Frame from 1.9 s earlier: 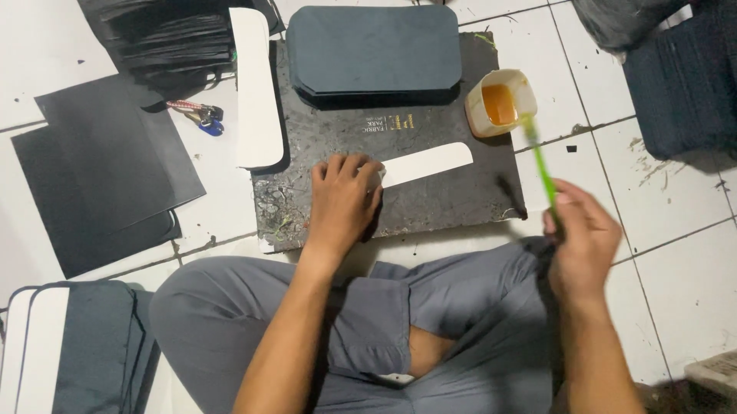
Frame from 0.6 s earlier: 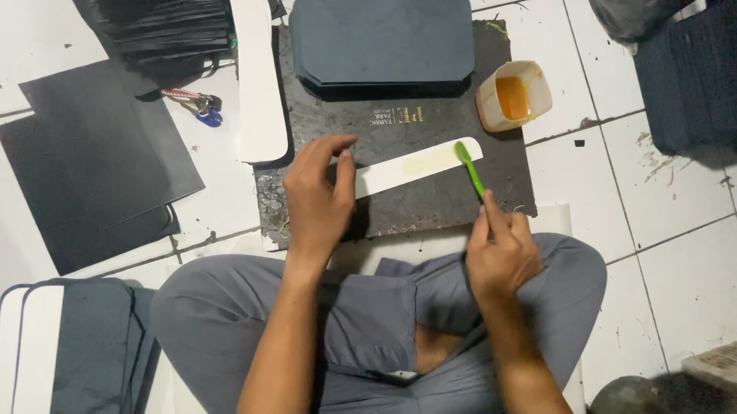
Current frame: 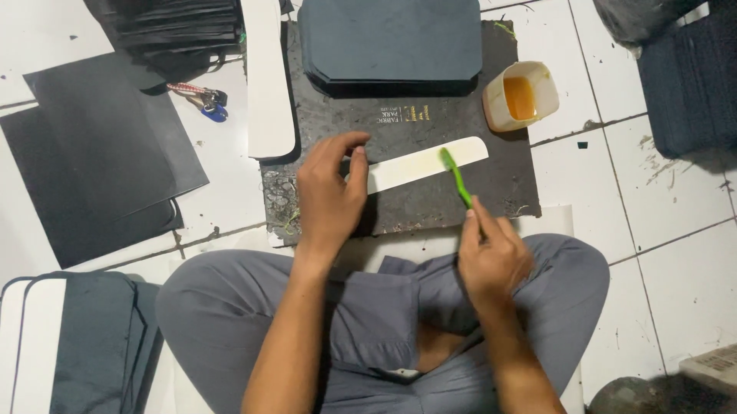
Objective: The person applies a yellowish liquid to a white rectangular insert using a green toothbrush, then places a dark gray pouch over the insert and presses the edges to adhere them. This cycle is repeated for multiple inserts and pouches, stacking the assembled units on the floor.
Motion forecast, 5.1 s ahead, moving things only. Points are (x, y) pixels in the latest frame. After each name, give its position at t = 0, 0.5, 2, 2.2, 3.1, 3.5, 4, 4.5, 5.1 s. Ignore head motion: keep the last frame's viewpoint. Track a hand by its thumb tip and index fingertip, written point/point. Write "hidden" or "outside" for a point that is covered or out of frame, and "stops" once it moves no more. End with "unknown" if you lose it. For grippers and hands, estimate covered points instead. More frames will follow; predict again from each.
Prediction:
green toothbrush: (463, 191) (398, 213) (498, 184) (459, 190) (504, 190) (433, 197) (470, 196) (566, 149) (532, 137)
left hand: (359, 150)/(370, 137) (325, 140)/(347, 128) (289, 141)/(301, 129) (292, 141)/(304, 131) (313, 140)/(328, 131) (312, 141)/(325, 131) (311, 142)/(326, 133) (349, 166)/(352, 149) (321, 187)/(327, 172)
right hand: (475, 213)/(478, 200) (414, 230)/(408, 213) (505, 202)/(503, 189) (472, 211)/(468, 196) (513, 211)/(512, 198) (449, 217)/(441, 205) (472, 223)/(471, 204) (560, 170)/(568, 156) (521, 168)/(536, 152)

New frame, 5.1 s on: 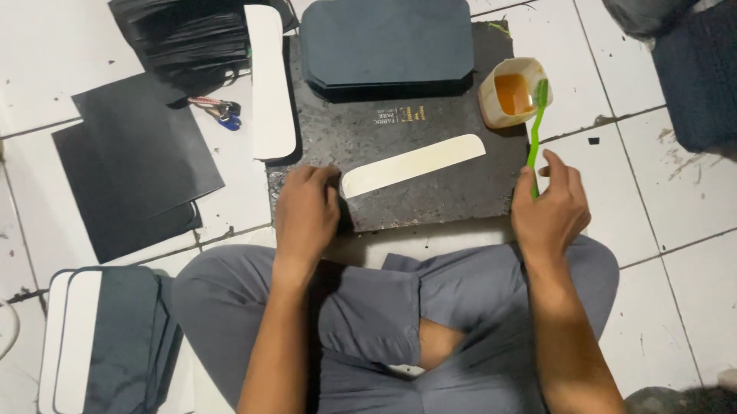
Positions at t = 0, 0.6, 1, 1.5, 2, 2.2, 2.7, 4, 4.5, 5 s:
white insert strip: (413, 163) (413, 163) (413, 162) (414, 161) (415, 162) (415, 160) (429, 149) (259, 27) (283, 47) (382, 82)
dark gray pouch panel: (387, 40) (387, 40) (387, 40) (387, 40) (387, 40) (387, 40) (387, 40) (388, 42) (402, 168) (406, 172)
left hand: (330, 191)/(336, 177) (326, 186)/(341, 182) (321, 182)/(340, 181) (322, 182)/(336, 178) (326, 175)/(338, 177) (336, 177)/(340, 169) (322, 167)/(322, 157) (231, 143)/(215, 143) (237, 144)/(224, 145) (304, 158)/(290, 149)
right hand: (528, 169)/(542, 153) (483, 173)/(494, 135) (487, 173)/(495, 136) (484, 172)/(492, 136) (482, 171)/(492, 136) (481, 173)/(492, 137) (481, 171)/(490, 149) (403, 97)/(406, 92) (403, 205)/(403, 202) (406, 203)/(403, 193)

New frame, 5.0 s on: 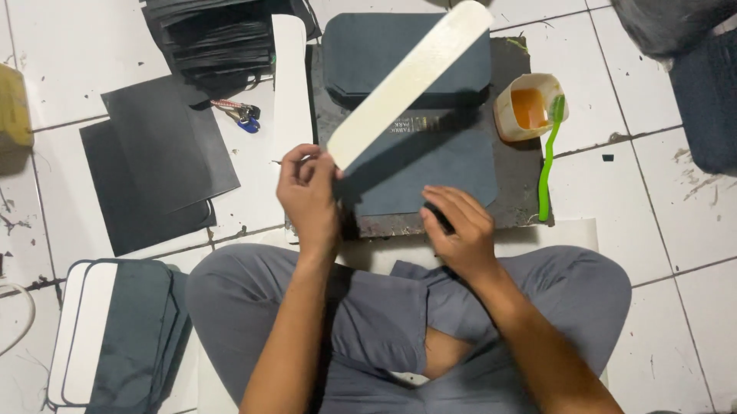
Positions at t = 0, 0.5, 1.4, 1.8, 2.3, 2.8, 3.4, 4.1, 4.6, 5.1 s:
white insert strip: (407, 86) (475, 91) (456, 160) (446, 161) (429, 158) (424, 158) (424, 161) (419, 152) stops
left hand: (329, 157)/(317, 149) (411, 189)/(398, 179) (352, 163)/(356, 157) (349, 172)/(350, 167) (346, 175)/(346, 180) (341, 180)/(341, 181) (344, 178)/(345, 179) stops
right hand: (424, 206)/(422, 195) (429, 196)/(432, 191) (536, 174)/(544, 173) (521, 176)/(529, 173) (505, 174)/(506, 173) (502, 174)/(501, 175) (497, 180)/(497, 178) (491, 172)/(494, 178) stops

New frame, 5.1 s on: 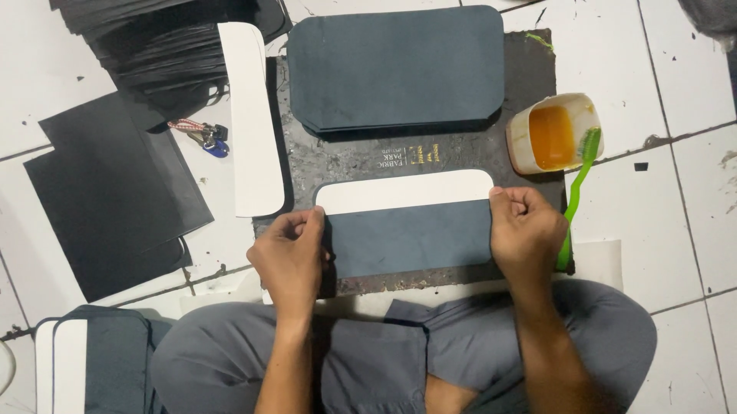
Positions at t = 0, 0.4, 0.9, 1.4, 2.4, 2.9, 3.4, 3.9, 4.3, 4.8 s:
left hand: (318, 215)/(315, 220) (320, 216)/(315, 219) (318, 215)/(316, 221) (318, 214)/(316, 223) (318, 214)/(316, 223) (319, 214)/(318, 224) (314, 213)/(313, 223) (396, 237)/(387, 190) (391, 235)/(376, 182) (381, 232)/(333, 183)
right hand: (495, 193)/(498, 202) (496, 195)/(501, 202) (496, 195)/(500, 206) (493, 195)/(501, 207) (491, 197)/(500, 209) (489, 197)/(501, 214) (489, 207)/(499, 216) (413, 228)/(420, 181) (390, 237)/(394, 178) (456, 217)/(489, 167)

